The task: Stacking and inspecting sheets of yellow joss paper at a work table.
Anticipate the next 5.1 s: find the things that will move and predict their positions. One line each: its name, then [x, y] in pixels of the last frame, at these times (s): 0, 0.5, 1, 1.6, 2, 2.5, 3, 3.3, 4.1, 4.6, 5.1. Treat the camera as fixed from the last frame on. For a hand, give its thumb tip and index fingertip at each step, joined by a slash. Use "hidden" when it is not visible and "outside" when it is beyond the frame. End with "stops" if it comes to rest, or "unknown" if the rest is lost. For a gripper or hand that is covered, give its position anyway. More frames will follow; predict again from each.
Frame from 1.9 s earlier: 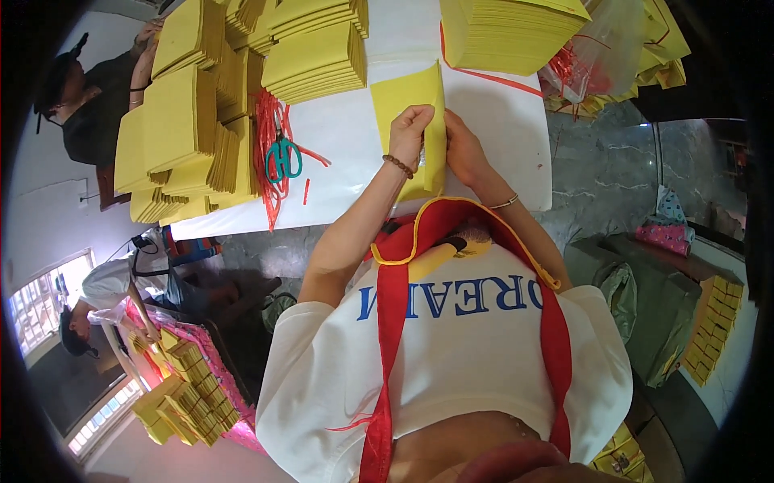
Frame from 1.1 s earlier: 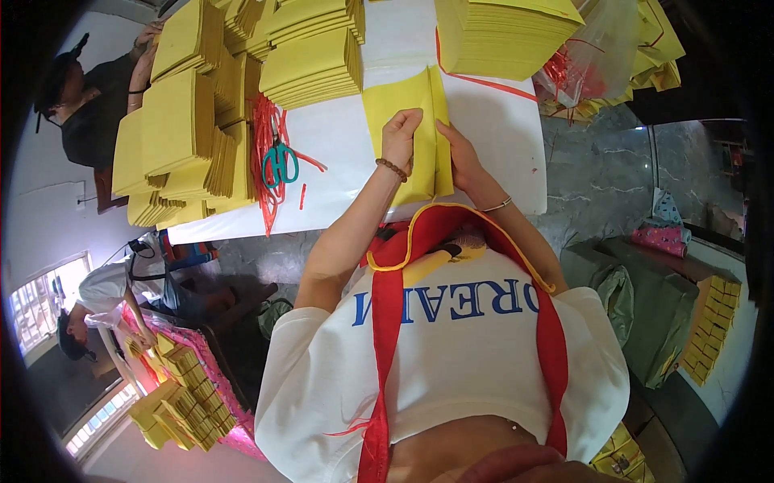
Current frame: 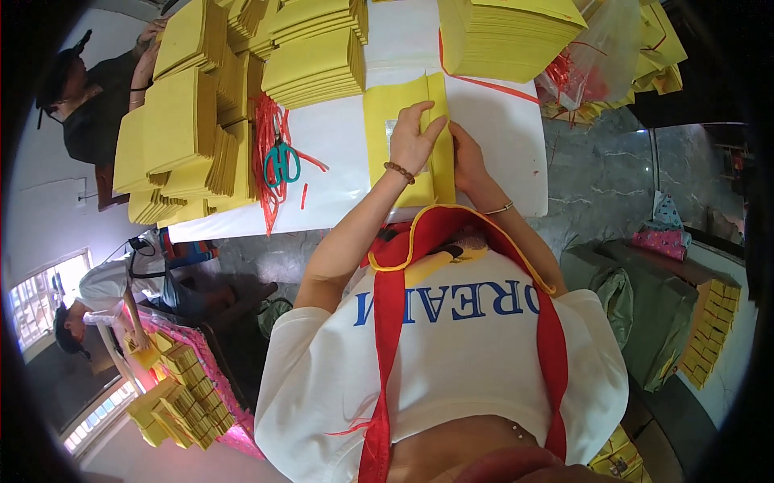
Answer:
left hand: [443, 122]/[429, 104] [437, 128]/[425, 106] [435, 121]/[425, 103] [417, 119]/[418, 112] [412, 118]/[414, 106] [432, 122]/[420, 111] [423, 119]/[423, 107] [414, 118]/[414, 113] [427, 120]/[419, 107] [402, 112]/[400, 109] [411, 115]/[408, 110]
right hand: [453, 121]/[433, 120] [449, 125]/[436, 126] [446, 117]/[434, 113] [445, 116]/[434, 112] [443, 117]/[433, 114] [441, 117]/[431, 114] [444, 116]/[435, 113] [443, 117]/[436, 114] stops

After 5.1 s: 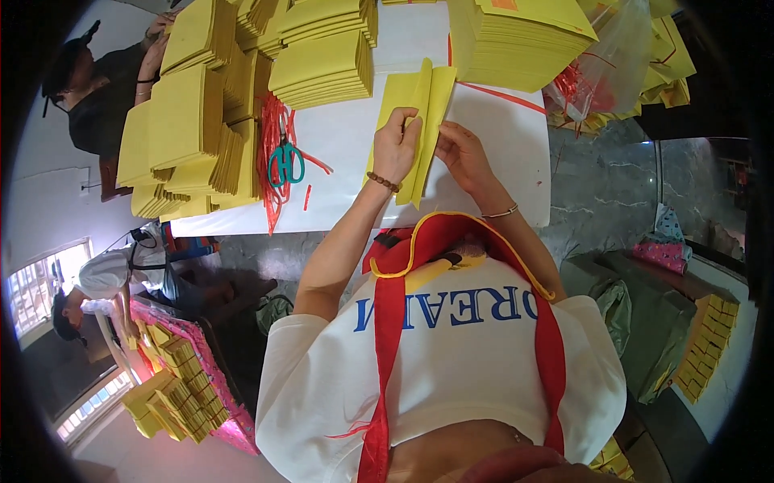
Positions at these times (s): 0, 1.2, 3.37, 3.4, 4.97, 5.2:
thin bundle of yellow joss paper with silver square: [418, 132] [415, 132] [463, 145] [464, 147] [480, 161] [478, 166]
left hand: [417, 121]/[414, 117] [424, 129]/[427, 122] [418, 148]/[420, 131] [417, 148]/[419, 131] [445, 136]/[446, 123] [447, 137]/[451, 129]
right hand: [444, 126]/[433, 125] [448, 131]/[441, 128] [515, 151]/[516, 132] [516, 153]/[517, 137] [549, 173]/[568, 138] [570, 161]/[570, 125]

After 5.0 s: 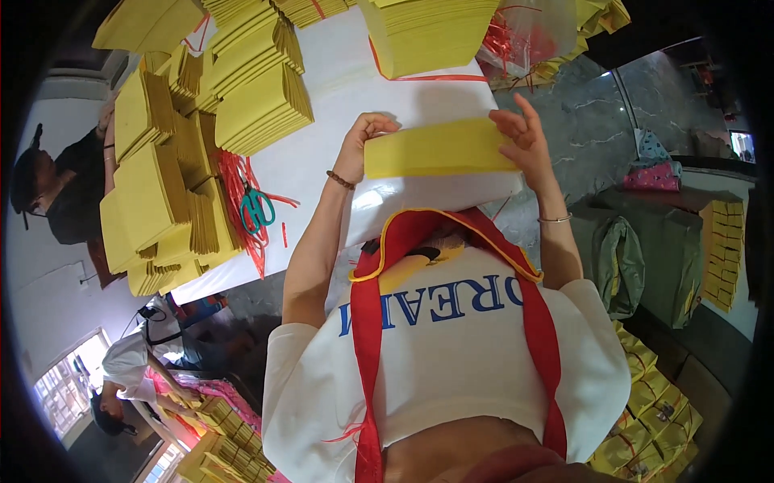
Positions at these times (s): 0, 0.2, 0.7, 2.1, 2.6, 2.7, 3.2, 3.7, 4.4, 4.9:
thin bundle of yellow joss paper with silver square: [438, 149] [437, 154] [425, 131] [479, 141] stops
left hand: [393, 137]/[390, 124] [397, 136]/[398, 127] [385, 150]/[389, 139] [408, 124]/[410, 109] [381, 2]/outside [390, 7]/outside outside outside outside outside
right hand: [505, 139]/[514, 98] [520, 121]/[511, 85] [493, 110]/[495, 92] [519, 192]/[519, 179] [530, 26]/[537, 11] outside outside outside outside outside

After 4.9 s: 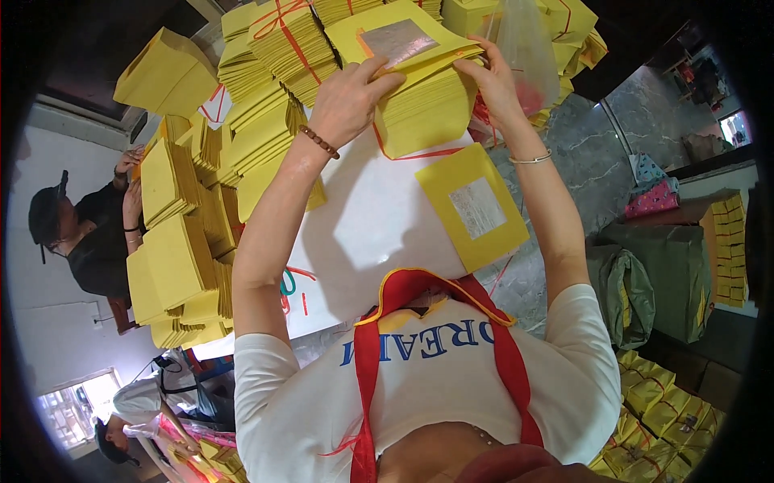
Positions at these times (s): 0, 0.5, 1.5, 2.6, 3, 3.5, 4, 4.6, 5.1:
yellow joss sheet with silver square and orange stripe: [400, 42] [398, 38] [392, 37] [386, 36] [386, 36] [388, 32] [389, 39] [384, 73] [468, 245]
few yellow joss sheets with silver square and orange tab: hidden hidden hidden hidden hidden hidden [427, 55] [439, 117] [474, 172]
left hand: [381, 87]/[402, 71] [385, 71]/[382, 69] [405, 92]/[395, 67] [390, 74]/[386, 69] [381, 78]/[380, 78] [380, 65]/[374, 63] [394, 80]/[392, 74] [316, 182]/[327, 166] [425, 296]/[433, 289]
right hand: [456, 59]/[465, 38] [457, 58]/[467, 39] [457, 56]/[466, 41] [469, 49]/[471, 37] [450, 49]/[469, 27] [455, 52]/[485, 20] [433, 59]/[468, 15] [479, 118]/[450, 105] [516, 222]/[488, 216]

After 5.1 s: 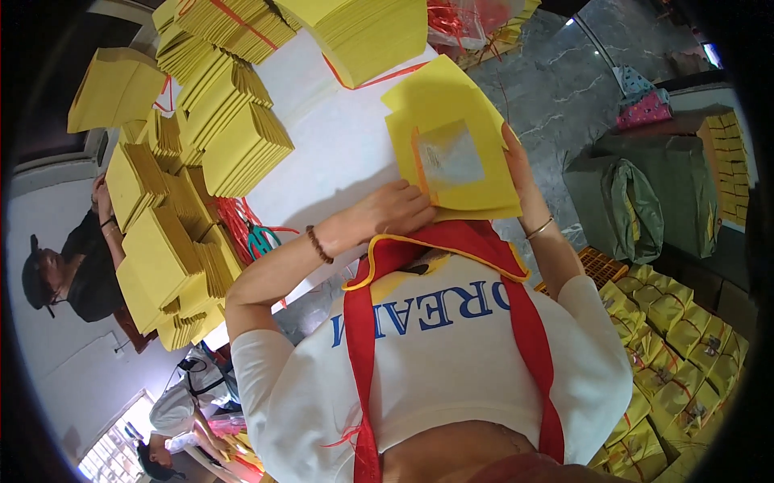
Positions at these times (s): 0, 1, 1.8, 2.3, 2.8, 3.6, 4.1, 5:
yellow joss sheet with silver square and orange stripe: [450, 156] [434, 100] [433, 67] [392, 44] [424, 135] [400, 148] [345, 180] [344, 185]
few yellow joss sheets with silver square and orange tab: [441, 80] [529, 111] [549, 113] [499, 114] [473, 142] [455, 138] [501, 78] outside
left hand: [416, 223]/[423, 214] [426, 164]/[457, 142] [405, 120]/[429, 86] [370, 119]/[366, 86] [436, 185]/[439, 158] [409, 198]/[410, 200] [351, 241]/[345, 233] [304, 37]/[267, 16]
right hand: [501, 126]/[469, 125] [562, 98]/[541, 99] [585, 105]/[562, 100] [540, 101]/[517, 102] [482, 114]/[458, 115] [466, 118]/[444, 122] [546, 76]/[517, 75] outside

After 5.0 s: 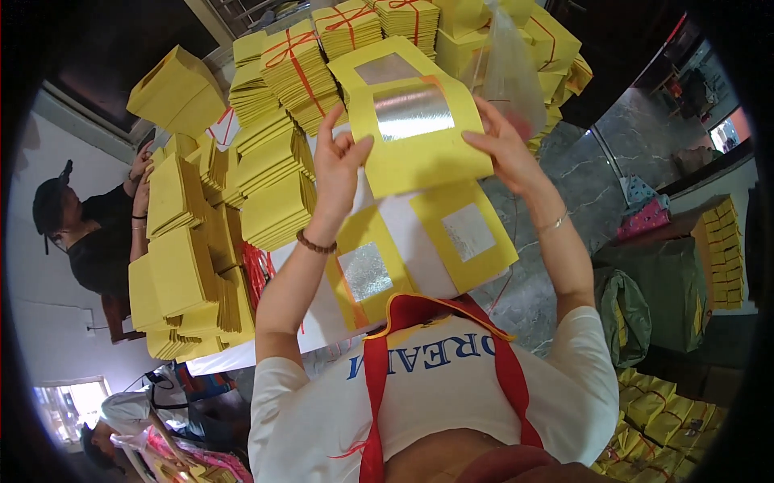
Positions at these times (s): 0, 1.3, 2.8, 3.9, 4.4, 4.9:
yellow joss sheet with silver square and orange stripe: [365, 270] [365, 270] [365, 270] [364, 275] [360, 272] [431, 250]
few yellow joss sheets with silver square and orange tab: [414, 118] [393, 74] [391, 73] [427, 106] hidden hidden
left hand: [368, 140]/[342, 109] [362, 90]/[354, 80] [334, 83]/[370, 77] [350, 279]/[322, 256] [337, 274]/[335, 262] [400, 249]/[389, 234]
right hand: [469, 127]/[460, 98] [434, 65]/[435, 57] [462, 56]/[434, 68] [392, 251]/[387, 243] [396, 254]/[389, 247] [470, 220]/[458, 219]

